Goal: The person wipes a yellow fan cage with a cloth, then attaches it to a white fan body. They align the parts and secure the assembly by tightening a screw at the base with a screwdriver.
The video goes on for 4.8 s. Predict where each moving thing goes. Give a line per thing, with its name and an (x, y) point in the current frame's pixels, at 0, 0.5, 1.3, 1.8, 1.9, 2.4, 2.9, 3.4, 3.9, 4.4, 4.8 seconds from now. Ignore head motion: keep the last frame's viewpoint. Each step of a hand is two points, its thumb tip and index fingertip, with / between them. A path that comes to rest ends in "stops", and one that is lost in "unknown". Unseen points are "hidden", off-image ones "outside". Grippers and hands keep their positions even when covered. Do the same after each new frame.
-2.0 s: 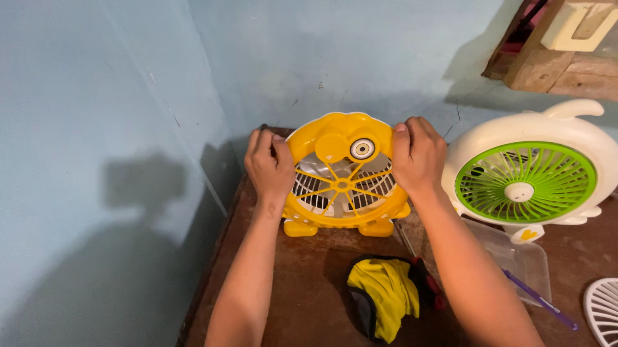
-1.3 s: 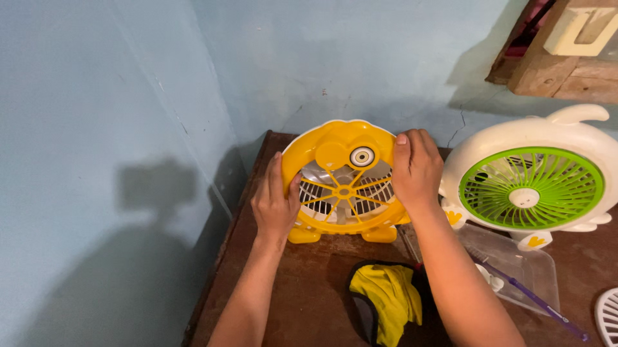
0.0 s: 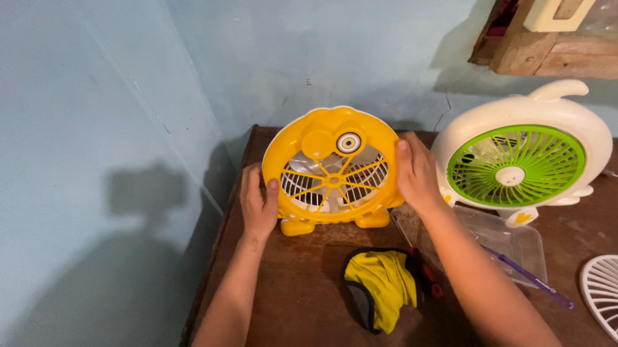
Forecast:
yellow fan cage: (333, 177) (332, 180) (338, 169) (318, 162) (317, 162) (309, 159) (314, 149) (306, 142) (309, 139) (322, 126) (327, 117)
white fan body: (307, 188) (305, 190) (361, 182) (364, 154) (360, 156) (347, 157) (346, 134) (336, 162) (343, 180) (349, 180) (343, 178)
left hand: (275, 178)/(266, 166) (288, 222)/(280, 205) (294, 192)/(279, 166) (339, 210)/(321, 175) (342, 216)/(319, 176) (329, 209)/(290, 165) (333, 183)/(303, 142) (315, 186)/(297, 138) (295, 191)/(303, 139) (341, 137)/(325, 104) (327, 125)/(321, 110)
right hand: (401, 138)/(400, 144) (393, 209)/(397, 196) (388, 223)/(393, 202) (346, 241)/(351, 225) (340, 248)/(347, 224) (348, 220)/(348, 211) (342, 173)/(335, 144) (354, 146)/(352, 128) (354, 111)/(343, 105) (352, 113)/(344, 106) (354, 116)/(351, 101)

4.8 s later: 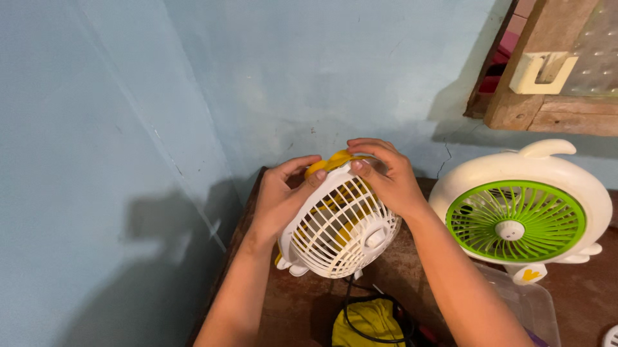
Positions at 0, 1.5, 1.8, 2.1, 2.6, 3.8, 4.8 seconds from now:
yellow fan cage: (326, 166) (278, 209) (245, 229) (229, 245) (217, 249) (216, 316) (377, 329)
white fan body: (340, 224) (324, 223) (329, 216) (334, 220) (336, 194) stops
left hand: (324, 174)/(321, 159) (232, 200)/(227, 186) (179, 236)/(173, 219) (151, 258)/(148, 239) (123, 268)/(126, 250) (93, 320)/(103, 294) (339, 260)/(351, 247)
right hand: (351, 165)/(349, 151) (324, 191)/(331, 157) (335, 214)/(347, 176) (325, 265)/(345, 215) (334, 239)/(348, 191) (320, 279)/(322, 238) outside/(453, 332)

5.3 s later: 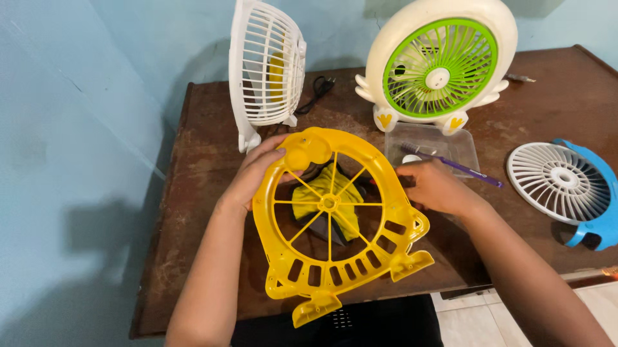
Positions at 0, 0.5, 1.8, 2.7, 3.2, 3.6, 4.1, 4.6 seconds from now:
yellow fan cage: (328, 203) (331, 210) (332, 214) (331, 207) (326, 209) (318, 191) (207, 195) (97, 166)
left hand: (281, 151)/(293, 138) (285, 160)/(295, 144) (286, 162)/(296, 150) (288, 169)/(292, 152) (281, 162)/(287, 150) (257, 151)/(261, 143) (114, 216)/(122, 191) (41, 208)/outside
right hand: (398, 193)/(386, 181) (320, 152)/(321, 146) (315, 158)/(311, 145) (335, 139)/(330, 135) (392, 147)/(391, 146) (367, 149)/(367, 149) (262, 143)/(263, 133) (236, 146)/(233, 137)

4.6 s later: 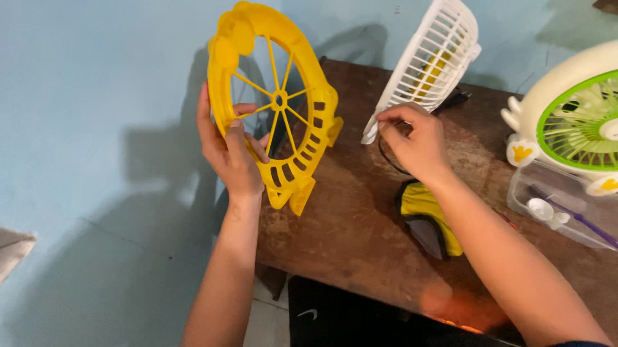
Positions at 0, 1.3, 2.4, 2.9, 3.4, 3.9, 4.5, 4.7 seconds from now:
yellow fan cage: (279, 101) (382, 58) (403, 63) (404, 70) (399, 69) (400, 74) (401, 70) (401, 67)
white fan body: (430, 60) (442, 50) (446, 62) (443, 68) (438, 71) stops
left hand: (232, 121)/(206, 85) (381, 101)/(374, 81) (390, 104)/(390, 92) (391, 113)/(390, 98) (389, 110)/(388, 106) (392, 114)/(391, 110) (401, 129)/(383, 89) (392, 128)/(385, 88)
right hand: (380, 126)/(380, 116) (394, 102)/(465, 62) (417, 112)/(467, 71) (413, 117)/(459, 77) (411, 118)/(457, 76) (412, 118)/(458, 74) (410, 117)/(454, 73) (406, 121)/(455, 79)

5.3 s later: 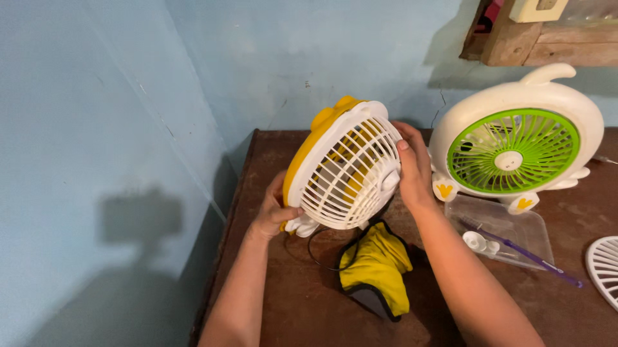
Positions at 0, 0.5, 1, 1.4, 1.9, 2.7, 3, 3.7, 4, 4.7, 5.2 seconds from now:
yellow fan cage: (309, 149) (333, 141) (337, 148) (336, 147) (347, 144) (349, 145) (353, 148) (351, 162) stops
white fan body: (348, 169) (350, 180) (347, 187) (347, 188) (353, 179) (352, 178) (353, 179) (350, 185) (347, 183) (341, 180) (345, 182)
left hand: (298, 211)/(302, 173) (289, 197)/(295, 169) (284, 199)/(291, 166) (286, 198)/(288, 156) (289, 178)/(295, 155) (281, 169)/(295, 153) (287, 170)/(298, 155) (288, 206)/(287, 187) (284, 205)/(282, 189) (302, 225)/(280, 183) (306, 217)/(292, 183)
right hand: (404, 141)/(397, 126) (403, 141)/(405, 123) (403, 144)/(396, 129) (399, 145)/(393, 127) (405, 137)/(402, 122) (403, 139)/(400, 126) (406, 138)/(402, 128) (405, 147)/(404, 138) (421, 156)/(413, 149) (398, 200)/(400, 183) (381, 207)/(399, 175)

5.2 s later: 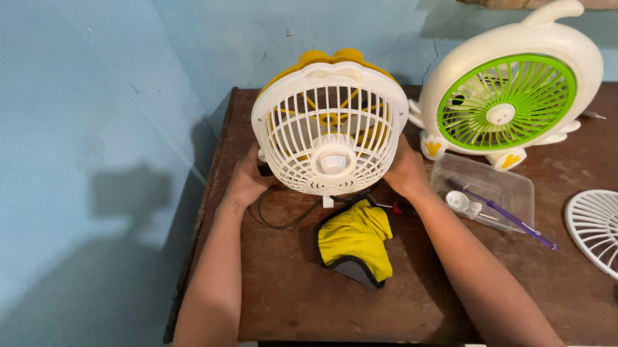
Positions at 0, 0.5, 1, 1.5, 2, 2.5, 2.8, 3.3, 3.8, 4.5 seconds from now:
yellow fan cage: (331, 114) (325, 111) (325, 110) (327, 104) (329, 108) (332, 101) (310, 117) (298, 116) (288, 111) (288, 119)
white fan body: (330, 135) (325, 136) (325, 141) (330, 139) (329, 138) (315, 130) (294, 138) (298, 145) (305, 141) (331, 121)
left hand: (289, 174)/(272, 138) (281, 174)/(259, 133) (287, 89)/(285, 67) (291, 92)/(289, 70) (260, 118)/(256, 99) (270, 159)/(246, 120) (308, 186)/(260, 147) (228, 149)/(210, 118) (235, 158)/(221, 140) (299, 201)/(275, 162)
right hand: (368, 162)/(388, 126) (370, 164)/(390, 129) (368, 91)/(370, 70) (354, 75)/(358, 60) (379, 84)/(374, 80) (368, 88)/(374, 92) (341, 102)/(348, 100) (352, 94)/(350, 80) (371, 141)/(388, 113) (355, 180)/(372, 153)

